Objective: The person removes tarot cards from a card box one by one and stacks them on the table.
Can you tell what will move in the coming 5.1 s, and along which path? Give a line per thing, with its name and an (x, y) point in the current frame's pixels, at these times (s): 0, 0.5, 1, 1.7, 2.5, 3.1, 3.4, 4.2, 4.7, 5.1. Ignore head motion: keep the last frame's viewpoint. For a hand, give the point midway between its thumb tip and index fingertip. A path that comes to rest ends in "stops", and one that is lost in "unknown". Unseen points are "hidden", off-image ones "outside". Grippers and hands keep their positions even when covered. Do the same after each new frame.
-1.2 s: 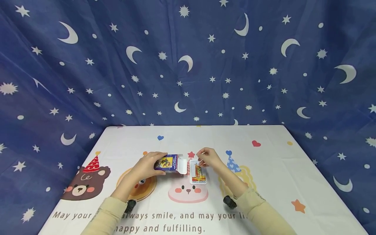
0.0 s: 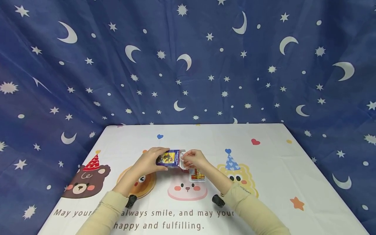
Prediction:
blue tarot card box: (169, 158) (170, 158) (169, 158) (164, 157) (158, 157) (153, 159) (151, 161) (153, 162) (156, 160) (157, 160)
tarot card with red-robed figure: hidden hidden (183, 158) (181, 158) (190, 157) (201, 165) (201, 165) (203, 166) (201, 167) (200, 168)
left hand: (168, 159) (170, 159) (169, 159) (164, 158) (158, 158) (153, 160) (150, 162) (153, 163) (156, 161) (157, 161)
right hand: (182, 157) (182, 157) (182, 160) (189, 159) (201, 157) (201, 154) (203, 153) (204, 154) (203, 155) (203, 157)

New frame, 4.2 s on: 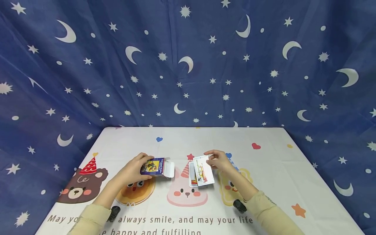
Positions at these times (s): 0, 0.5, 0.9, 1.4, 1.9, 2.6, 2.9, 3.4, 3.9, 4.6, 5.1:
right hand: (205, 158) (203, 159) (203, 161) (203, 162) (203, 165) (202, 165) (202, 165) (205, 164) (204, 162) (206, 169) (205, 170)

